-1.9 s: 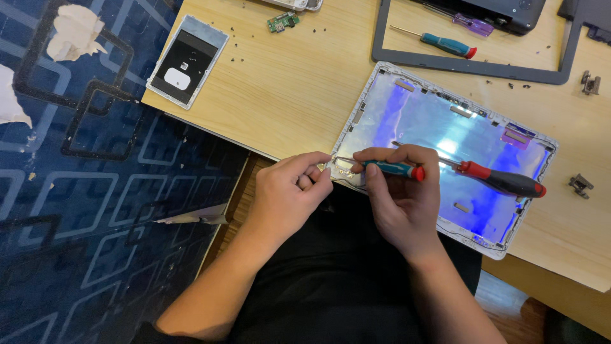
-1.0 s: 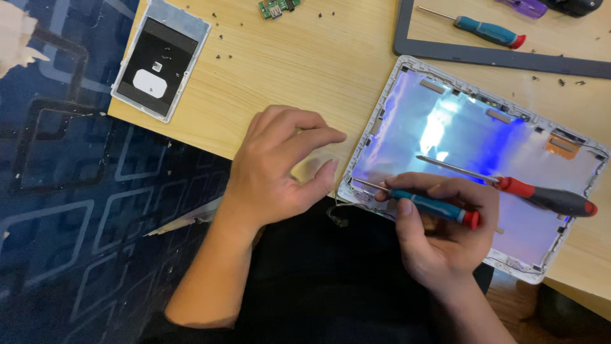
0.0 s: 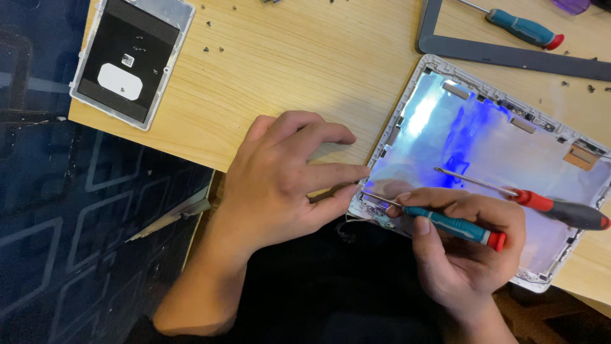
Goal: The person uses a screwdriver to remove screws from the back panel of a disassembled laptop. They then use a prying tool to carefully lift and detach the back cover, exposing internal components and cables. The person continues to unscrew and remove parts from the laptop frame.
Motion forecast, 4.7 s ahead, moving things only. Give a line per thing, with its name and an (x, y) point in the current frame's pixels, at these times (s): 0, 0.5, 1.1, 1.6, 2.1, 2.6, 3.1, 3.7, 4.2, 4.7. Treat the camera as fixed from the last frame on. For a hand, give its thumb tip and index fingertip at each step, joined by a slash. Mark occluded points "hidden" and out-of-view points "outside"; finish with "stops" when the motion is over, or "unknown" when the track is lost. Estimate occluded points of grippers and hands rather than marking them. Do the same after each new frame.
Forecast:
small teal screwdriver with red cap: (442, 221) (443, 223) (438, 225) (428, 231) (410, 230) (396, 230) (441, 241) (442, 234) (444, 225) (452, 211)
white laptop lid with reflective lining: (487, 172) (489, 172) (487, 173) (486, 174) (486, 175) (479, 199) (484, 201) (488, 199) (477, 193) (486, 178)
left hand: (361, 178)/(366, 175) (358, 186)/(365, 178) (358, 188)/(365, 178) (356, 192)/(364, 181) (358, 230)/(351, 188) (359, 224)/(361, 189) (363, 232)/(367, 179) (364, 197)/(363, 191) (352, 142)/(352, 133) (352, 175)/(354, 157)
right hand: (422, 220)/(462, 215) (423, 221)/(465, 218) (418, 221)/(458, 220) (398, 226)/(433, 220) (385, 227)/(387, 227) (389, 250)/(395, 244) (416, 231)/(438, 242) (419, 235)/(439, 238) (421, 224)/(441, 223) (427, 209)/(441, 208)

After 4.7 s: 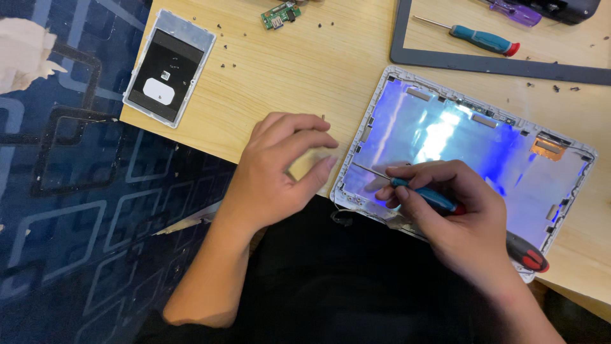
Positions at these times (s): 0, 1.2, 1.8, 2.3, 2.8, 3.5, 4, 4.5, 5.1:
small teal screwdriver with red cap: (420, 192) (493, 217) (484, 217) (440, 229) (400, 217) (402, 218) (396, 215) (413, 205) (415, 196)
white laptop lid with reflective lining: (464, 172) (470, 179) (473, 184) (471, 186) (473, 184) (471, 183) (471, 183) (464, 181) (464, 186)
thin laptop display cable: (337, 211) (337, 211) (345, 207) (344, 203) (344, 199) (344, 195) (342, 197) (343, 198) (352, 202)
left hand: (332, 160)/(334, 145) (337, 188)/(337, 186) (346, 218)/(337, 195) (331, 214)/(337, 195) (329, 208)/(339, 182) (329, 210)/(330, 180) (331, 213)/(332, 188) (334, 218)/(331, 195) (344, 221)/(343, 203)
right hand: (400, 191)/(411, 190) (472, 205)/(489, 212) (460, 208)/(476, 209) (422, 223)/(424, 218) (381, 216)/(384, 204) (386, 220)/(388, 201) (378, 218)/(375, 199) (393, 214)/(386, 191) (388, 197)/(420, 189)

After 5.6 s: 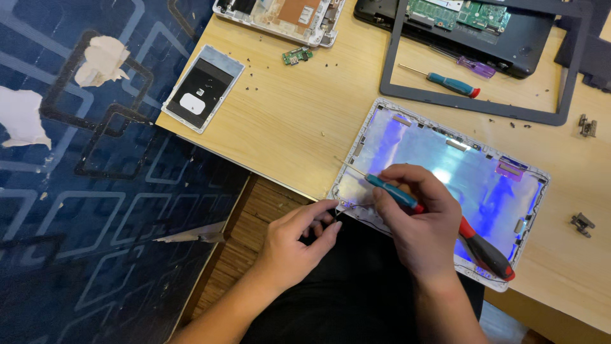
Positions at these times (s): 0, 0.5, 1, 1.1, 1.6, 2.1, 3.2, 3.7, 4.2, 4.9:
small teal screwdriver with red cap: (390, 190) (389, 189) (383, 186) (383, 185) (383, 183) (382, 191) (387, 191) (385, 193) (386, 195) (381, 202)
left hand: (337, 226)/(337, 205) (337, 221)/(335, 200) (335, 219)/(336, 200) (335, 219)/(336, 200) (336, 218)/(336, 200) (334, 216)/(336, 198) (346, 227)/(343, 208) stops
right hand: (376, 190)/(385, 177) (380, 191)/(382, 181) (374, 189)/(375, 179) (375, 187)/(375, 179) (365, 182)/(374, 177) (369, 191)/(376, 184) (380, 191)/(381, 185) (377, 193)/(378, 188) (378, 196)/(378, 188) (370, 203)/(372, 197)

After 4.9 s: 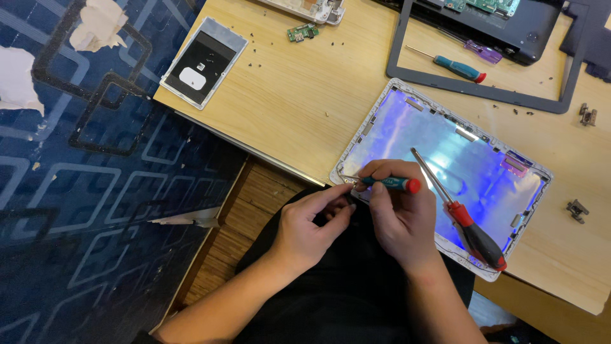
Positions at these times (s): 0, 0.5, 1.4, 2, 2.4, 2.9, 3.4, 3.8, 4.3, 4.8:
small teal screwdriver with red cap: (387, 182) (392, 187) (388, 199) (414, 178) (403, 183) (424, 194) (367, 215) (344, 222) (434, 225) (403, 195)
white laptop lid with reflective lining: (441, 179) (441, 178) (442, 175) (441, 174) (446, 174) (446, 175) (440, 172) (431, 168) stops
left hand: (351, 209)/(350, 188) (334, 185)/(330, 165) (338, 194)/(338, 171) (343, 200)/(344, 180) (338, 196)/(340, 178) (337, 193)/(345, 182) (335, 190)/(342, 180) (335, 193)/(342, 180) (329, 190)/(332, 176) (333, 191)/(340, 176)
right hand: (376, 182)/(378, 176) (378, 184)/(382, 184) (367, 190)/(372, 194) (402, 170)/(411, 172) (385, 177)/(393, 177) (398, 189)/(401, 182) (379, 219)/(357, 185) (364, 210)/(353, 183) (425, 198)/(401, 174) (386, 186)/(373, 187)

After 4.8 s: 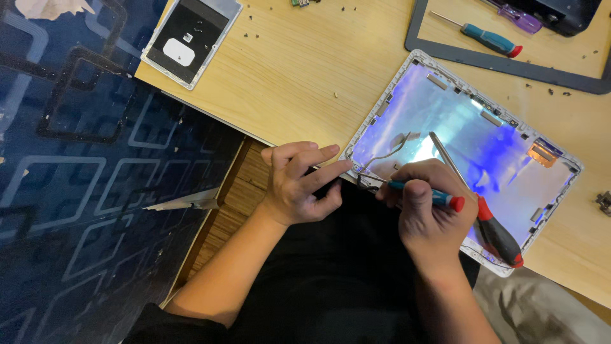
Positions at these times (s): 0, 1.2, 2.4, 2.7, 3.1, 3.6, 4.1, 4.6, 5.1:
small teal screwdriver with red cap: (424, 193) (414, 219) (430, 204) (440, 181) (432, 185) (425, 193) (431, 185) (422, 201) (417, 207)
white laptop lid with reflective lining: (462, 161) (460, 164) (467, 170) (474, 171) (480, 174) (471, 164) stops
left hand: (341, 181)/(349, 165) (341, 180)/(350, 165) (339, 187)/(357, 172) (344, 182)/(362, 168) (351, 183)/(360, 145) (359, 179)/(363, 149) (362, 177)/(362, 150) stops
right hand: (406, 184)/(388, 180) (391, 194)/(384, 196) (423, 183)/(397, 193) (463, 153)/(419, 172) (427, 150)/(401, 173) (398, 157)/(387, 180) (404, 149)/(386, 177) (388, 165)/(382, 184) (392, 171)/(382, 190)

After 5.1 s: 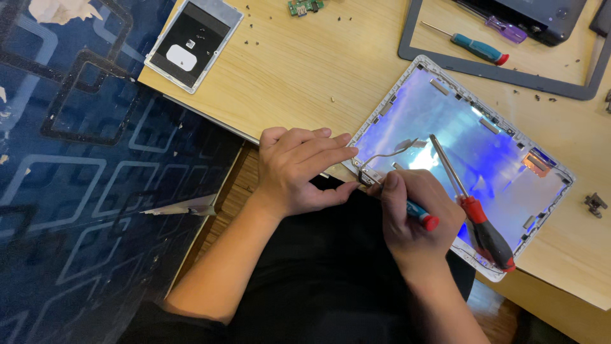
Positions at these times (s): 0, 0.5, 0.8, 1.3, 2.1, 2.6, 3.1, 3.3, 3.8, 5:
small teal screwdriver with red cap: (411, 206) (423, 197) (431, 208) (453, 198) (417, 216) (455, 231) (571, 265) outside outside outside
white laptop lid with reflective lining: (459, 166) (457, 165) (458, 164) (468, 165) (467, 168) (467, 170) stops
left hand: (359, 178)/(356, 154) (359, 180)/(357, 153) (366, 184)/(358, 152) (363, 153)/(355, 153) (362, 155)/(358, 139) (361, 180)/(362, 176) (347, 159)/(357, 135) (352, 160)/(358, 132) (383, 153)/(376, 108) (407, 157)/(399, 95)
right hand: (387, 171)/(377, 190) (398, 163)/(387, 187) (408, 175)/(395, 192) (455, 172)/(419, 183) (382, 192)/(382, 193) (462, 223)/(421, 202) (589, 262)/(547, 227) outside outside/(605, 210) outside/(609, 227)

